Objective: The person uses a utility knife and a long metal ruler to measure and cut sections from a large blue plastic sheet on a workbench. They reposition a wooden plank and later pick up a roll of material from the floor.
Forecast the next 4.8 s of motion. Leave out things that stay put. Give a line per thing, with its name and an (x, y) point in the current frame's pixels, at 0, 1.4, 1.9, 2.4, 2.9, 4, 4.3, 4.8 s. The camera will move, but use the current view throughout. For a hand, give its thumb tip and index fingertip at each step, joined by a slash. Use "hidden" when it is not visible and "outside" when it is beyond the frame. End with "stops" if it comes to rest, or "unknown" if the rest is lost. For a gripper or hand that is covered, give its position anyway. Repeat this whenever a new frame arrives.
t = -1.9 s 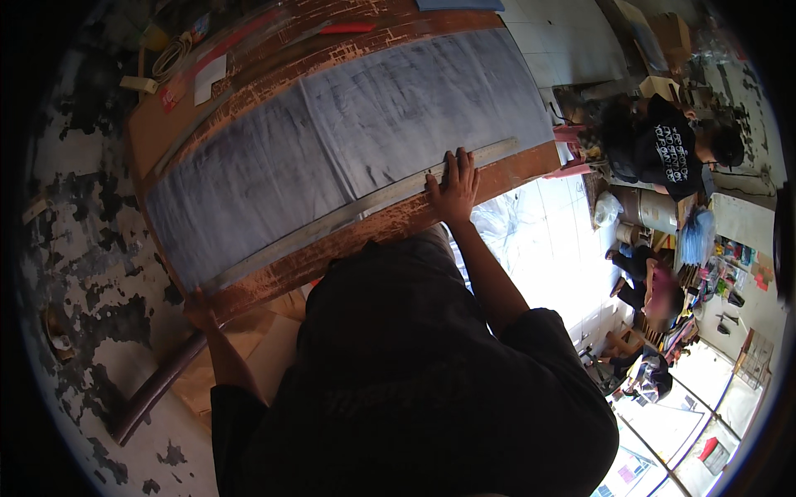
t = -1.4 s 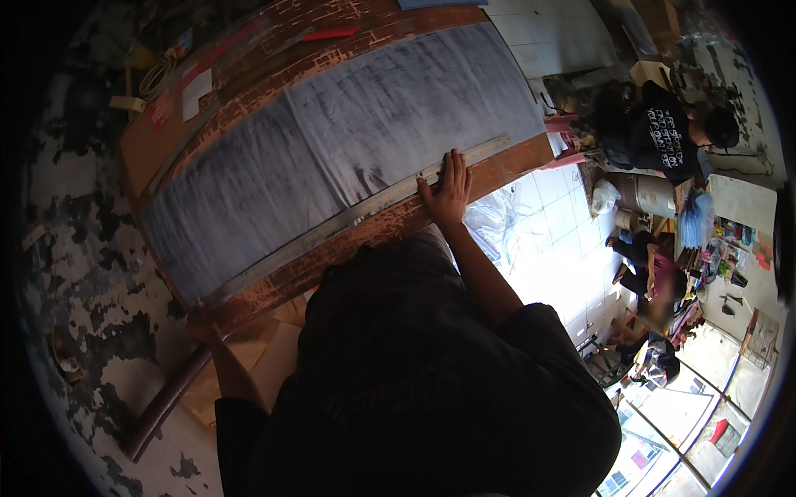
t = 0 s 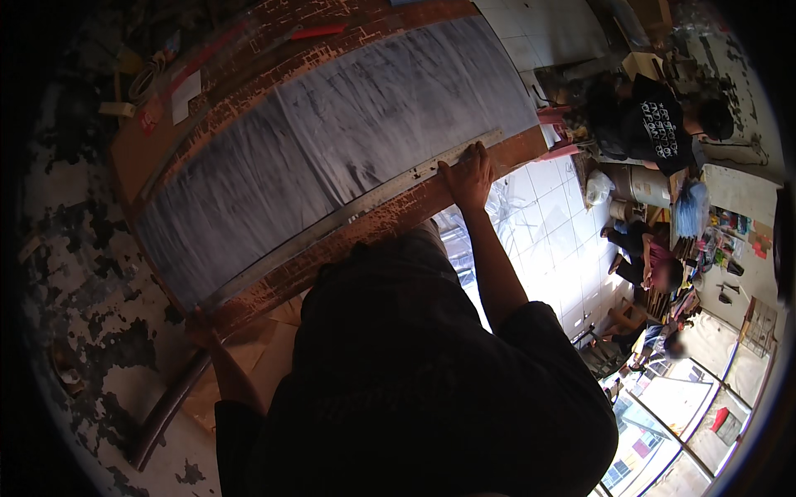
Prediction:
red utility knife: (316, 31) (316, 31) (316, 31) (316, 31) (316, 31) (471, 153) (462, 160) (460, 162)
left hand: (196, 306)/(194, 312) (194, 305)/(194, 312) (276, 216)/(252, 206) (446, 201)/(442, 168) (445, 194)/(440, 162) (447, 202)/(441, 163) (446, 199)/(442, 159) (445, 196)/(444, 156)
right hand: (442, 165)/(474, 146) (443, 165)/(462, 148) (449, 164)/(465, 148) (459, 167)/(459, 152) (401, 95)/(407, 87) (467, 154)/(465, 163) (460, 156)/(458, 163) (460, 159)/(458, 169)

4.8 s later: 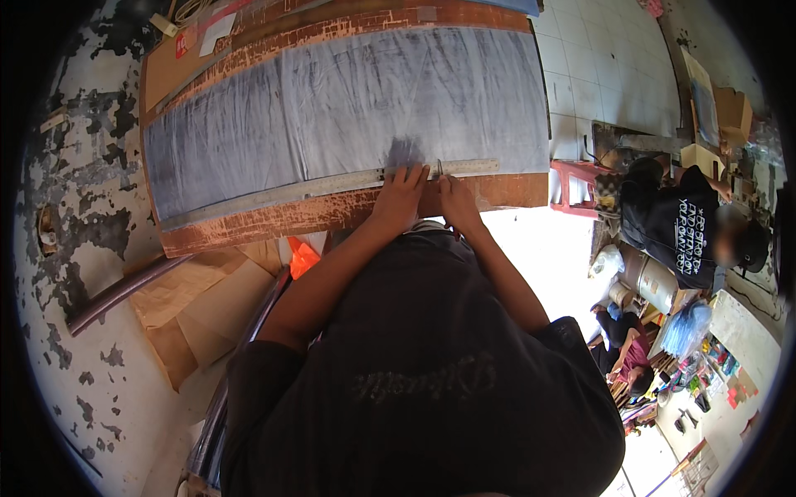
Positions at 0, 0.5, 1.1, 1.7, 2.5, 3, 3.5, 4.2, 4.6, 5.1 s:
red utility knife: (442, 180) (442, 182) (441, 179) (436, 178) (434, 177) (433, 176) (461, 186) (479, 90) stops
left hand: (413, 208)/(425, 167) (413, 206)/(428, 167) (411, 205)/(428, 170) (414, 207)/(430, 174) (412, 206)/(427, 176) (411, 206)/(426, 174) (413, 205)/(427, 174) (256, 188)/(228, 180) (201, 199)/(184, 204) (183, 211)/(166, 217)
right hand: (443, 176)/(442, 186) (444, 178)/(441, 191) (442, 175)/(440, 187) (431, 183)/(435, 185) (430, 193)/(439, 183) (419, 191)/(435, 186) (450, 166)/(449, 185) (454, 184)/(448, 165) (462, 178)/(451, 163) (471, 179)/(464, 163)

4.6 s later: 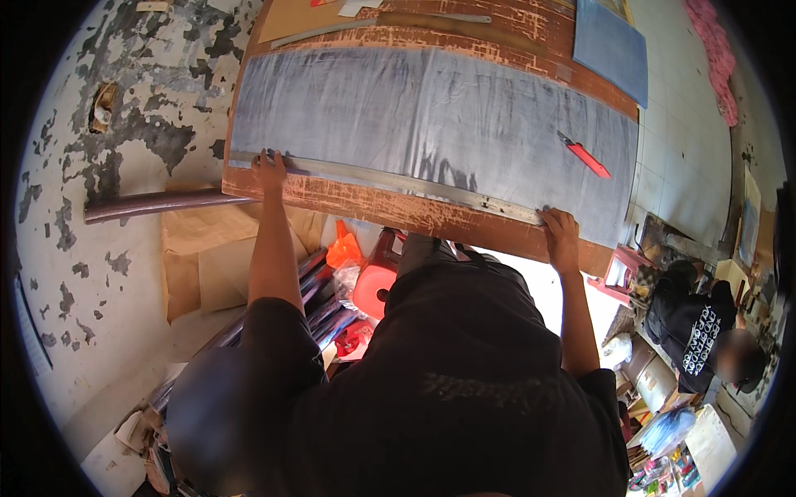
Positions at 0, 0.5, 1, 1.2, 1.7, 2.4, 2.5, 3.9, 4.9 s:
long metal ruler: (392, 181) (393, 183) (400, 185) (401, 183) (389, 183) (399, 186) (396, 187) (396, 209) (398, 73)
left hand: (279, 151)/(259, 149) (252, 155)/(231, 155) (241, 156)/(227, 155) (249, 150)/(235, 150) (241, 153)/(227, 152) (244, 157)/(230, 156) (241, 157)/(227, 157) (456, 95)/(437, 60) (261, 77)/(243, 78)
right hand: (546, 230)/(542, 213) (552, 233)/(552, 217) (545, 227)/(551, 215) (548, 232)/(553, 219) (544, 226)/(546, 213) (546, 226)/(548, 214) (545, 225)/(548, 213) (542, 243)/(552, 228) (576, 126)/(587, 119)

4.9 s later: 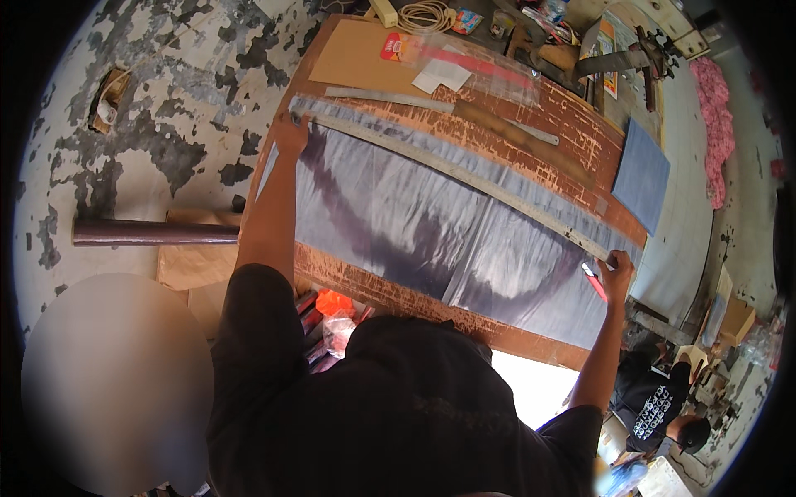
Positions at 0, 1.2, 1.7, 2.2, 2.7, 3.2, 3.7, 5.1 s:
long metal ruler: (466, 178) (472, 181) (468, 181) (488, 189) (478, 180) (479, 182) (482, 180) (504, 184)
left hand: (308, 116)/(287, 109) (299, 111)/(284, 112) (299, 112)/(284, 113) (299, 109)/(286, 112) (301, 113)/(287, 113) (294, 114)/(281, 114) (289, 105)/(270, 110) (559, 251)/(573, 226)
right hand: (599, 260)/(610, 257) (482, 201)/(508, 181) (480, 201)/(501, 178) (544, 227)/(565, 220) (544, 227)/(566, 218) (542, 227)/(565, 218) (541, 224)/(563, 216) (591, 279)/(597, 271)

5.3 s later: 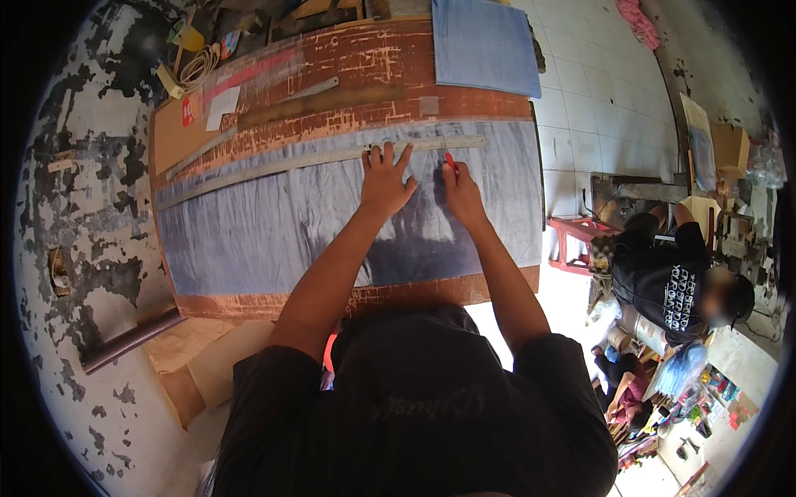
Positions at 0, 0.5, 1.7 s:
red utility knife: (451, 168) (436, 161) (435, 165)
right hand: (447, 168)/(451, 166) (434, 152)/(433, 164) (432, 153)/(431, 166)

